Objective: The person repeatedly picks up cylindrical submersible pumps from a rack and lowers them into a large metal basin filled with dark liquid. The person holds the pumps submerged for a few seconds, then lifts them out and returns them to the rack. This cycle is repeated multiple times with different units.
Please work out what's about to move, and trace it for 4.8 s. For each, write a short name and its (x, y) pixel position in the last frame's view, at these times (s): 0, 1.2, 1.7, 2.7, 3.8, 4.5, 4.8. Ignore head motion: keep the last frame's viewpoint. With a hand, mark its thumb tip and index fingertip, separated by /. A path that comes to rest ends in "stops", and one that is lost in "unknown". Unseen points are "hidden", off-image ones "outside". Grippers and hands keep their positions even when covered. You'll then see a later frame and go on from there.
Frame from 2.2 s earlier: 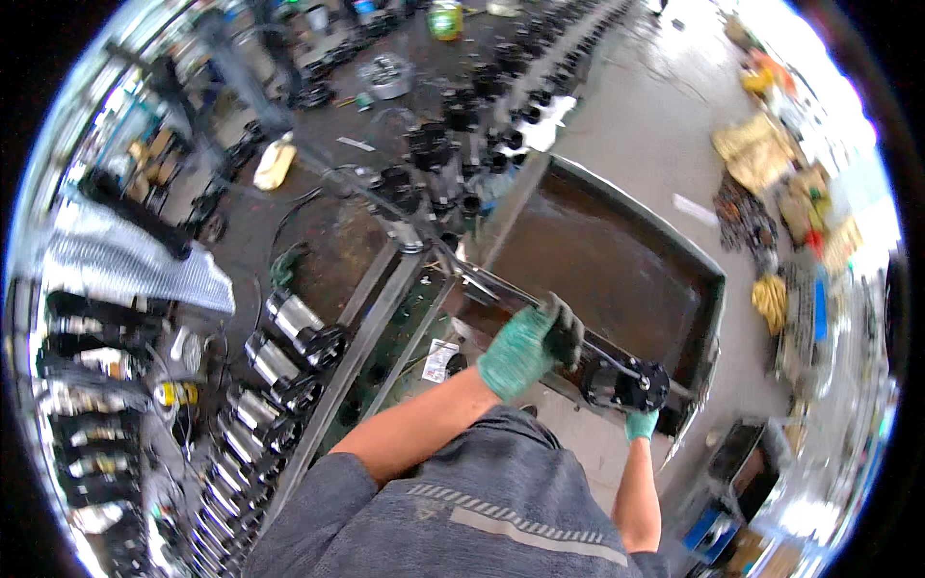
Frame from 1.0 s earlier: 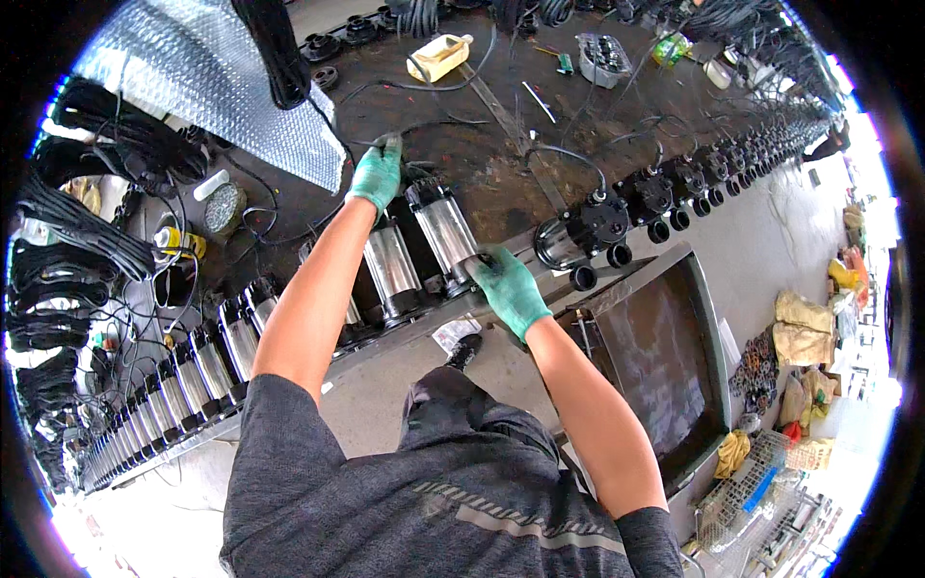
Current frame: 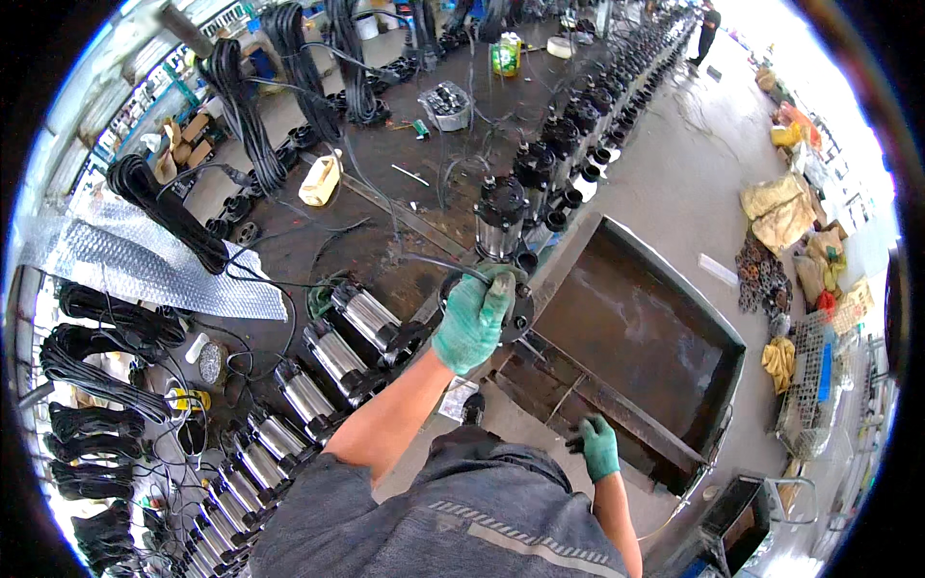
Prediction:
steel cylindrical submersible pump with black ends and cable: (487, 303) (591, 411) (583, 405) (587, 407) (590, 408) (587, 408) (583, 405)
left hand: (507, 278)/(514, 287) (546, 391)/(535, 375) (555, 407)/(542, 375) stops
right hand: (582, 421)/(580, 414) (635, 449)/(644, 441) (672, 486)/(677, 486) (632, 448)/(631, 442) (642, 445)/(629, 449) (637, 429)/(620, 446) (629, 435)/(622, 438)

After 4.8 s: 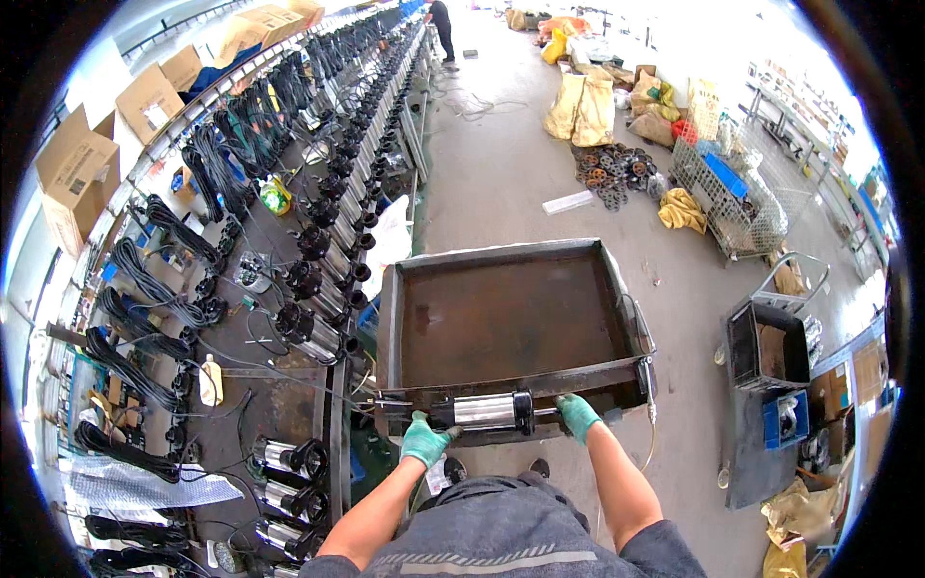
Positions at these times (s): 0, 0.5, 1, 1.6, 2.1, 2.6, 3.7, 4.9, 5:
metal air tool with yellowish hose: (647, 390) (647, 390) (647, 390) (647, 390) (647, 390) (647, 390) (584, 433) (642, 373) (649, 372)
right hand: (554, 400)/(552, 407) (555, 401)/(554, 405) (551, 401)/(547, 404) (551, 417)/(552, 395) (551, 398)/(549, 408) (605, 386)/(613, 387) (575, 397)/(569, 404) (645, 381)/(646, 375) (651, 372)/(651, 371)

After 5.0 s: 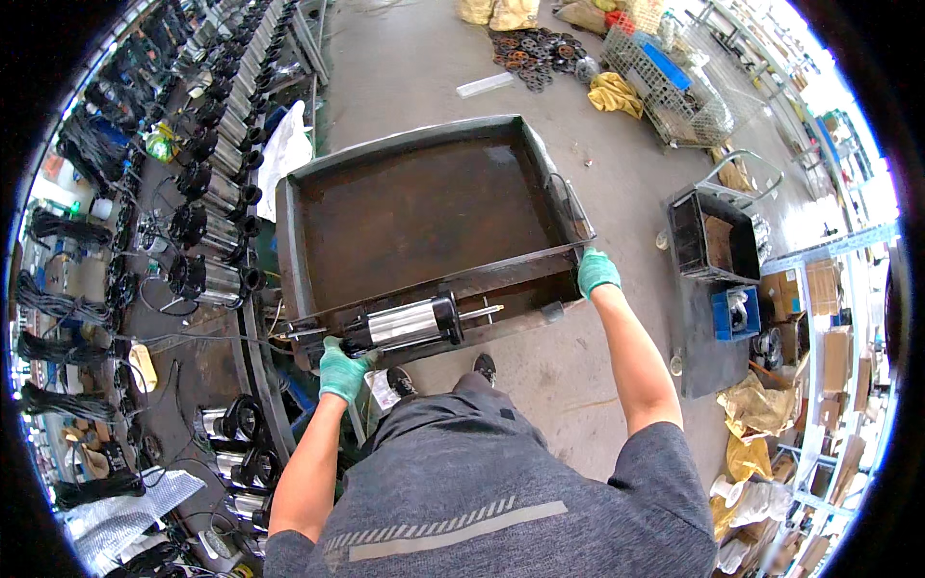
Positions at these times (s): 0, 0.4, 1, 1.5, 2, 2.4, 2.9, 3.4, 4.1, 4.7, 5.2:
steel cylindrical submersible pump with black ends and cable: (403, 325) (402, 325) (385, 330) (384, 330) (388, 330) (386, 330) (404, 327) (387, 330) stops
left hand: (378, 356)/(344, 343) (382, 356)/(349, 345) (299, 327)/(303, 328) (303, 356)/(308, 359) (317, 339)/(325, 347) (319, 343)/(330, 338) (332, 357)/(330, 333) (319, 345)/(332, 334) (322, 328)/(329, 360) (335, 347)/(318, 341) (316, 337)/(324, 349)
right hand: (587, 259)/(587, 258) (575, 242)/(586, 240) (428, 292)/(434, 289) stops

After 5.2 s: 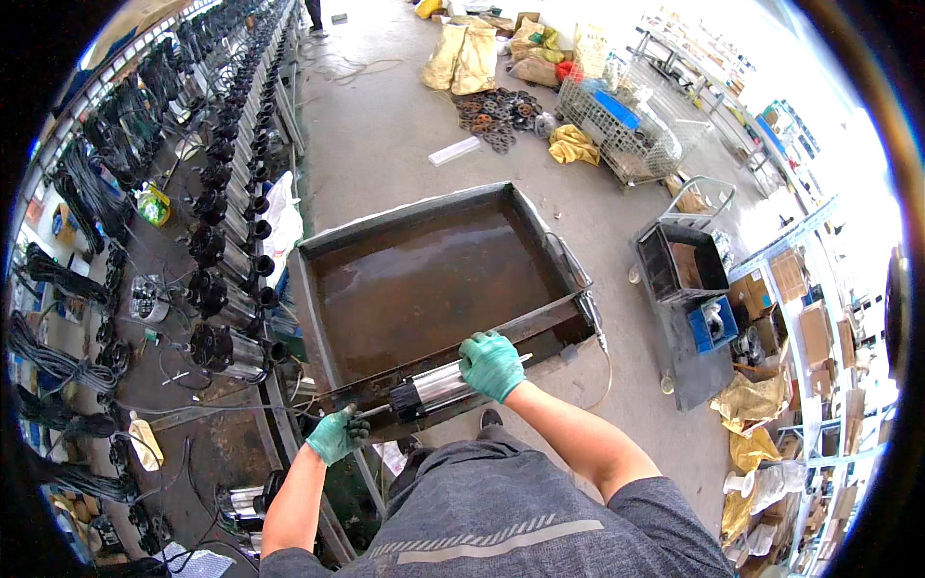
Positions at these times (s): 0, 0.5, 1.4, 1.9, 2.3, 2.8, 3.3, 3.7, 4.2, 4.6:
metal air tool with yellowish hose: (596, 321) (596, 321) (596, 321) (596, 321) (596, 321) (596, 321) (586, 318) (478, 367) (347, 454) (347, 441)
left hand: (350, 404)/(359, 415) (361, 423)/(366, 421) (360, 423)/(356, 414) (352, 422)/(348, 414) (352, 405)/(354, 420) (339, 404)/(348, 412) (335, 440)/(342, 439) (441, 397)/(422, 371) (317, 419)/(332, 428) (333, 409)/(341, 419)
right hand: (464, 359)/(468, 355) (465, 358)/(468, 354) (462, 357)/(467, 354) (461, 358)/(465, 353) (458, 362)/(463, 355) (455, 357)/(459, 348) (583, 325)/(582, 329) (485, 407)/(483, 394) (463, 373)/(460, 362) (466, 357)/(466, 353)

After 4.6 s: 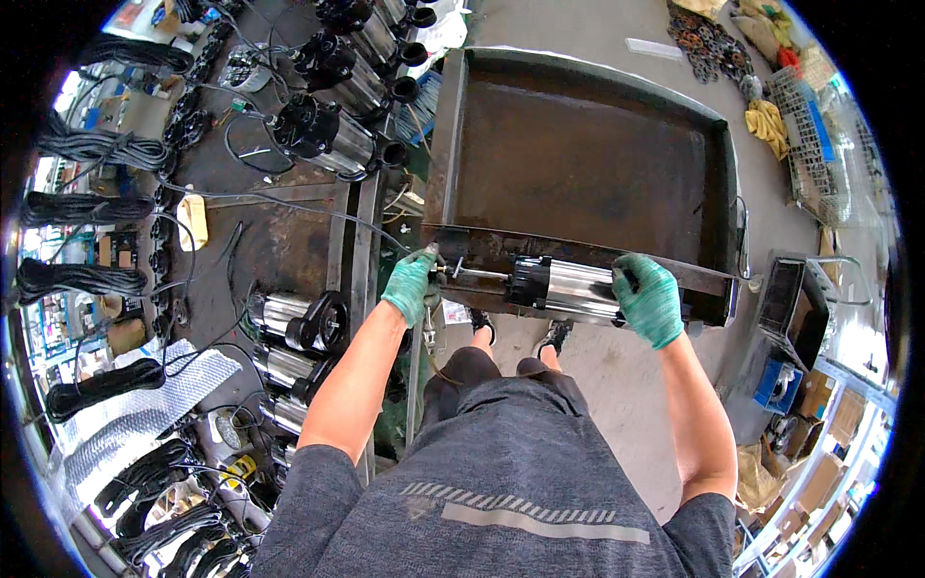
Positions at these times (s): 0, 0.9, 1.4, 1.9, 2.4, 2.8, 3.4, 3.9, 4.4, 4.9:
steel cylindrical submersible pump with black ends and cable: (581, 289) (579, 287) (582, 287) (582, 287) (582, 287) (583, 286) (626, 196) (582, 193) (570, 192) (569, 193)
metal air tool with yellowish hose: (431, 289) (429, 285) (544, 287) (726, 334) (729, 304) stops
left hand: (431, 243)/(434, 259) (440, 252)/(442, 263) (510, 227)/(520, 225) (645, 315)/(647, 306) (390, 286)/(386, 272) (381, 246)/(383, 227) (413, 200)/(413, 198) (409, 176)/(407, 177) (394, 179)/(399, 177) (399, 175)/(391, 174)
right hand: (617, 273)/(619, 267) (616, 276)/(619, 263) (635, 321)/(643, 299) (711, 356)/(715, 358) (714, 325)/(720, 317) (628, 295)/(627, 282) (669, 205)/(673, 197) (616, 199)/(619, 182) (639, 205)/(642, 192) (678, 222)/(681, 232)

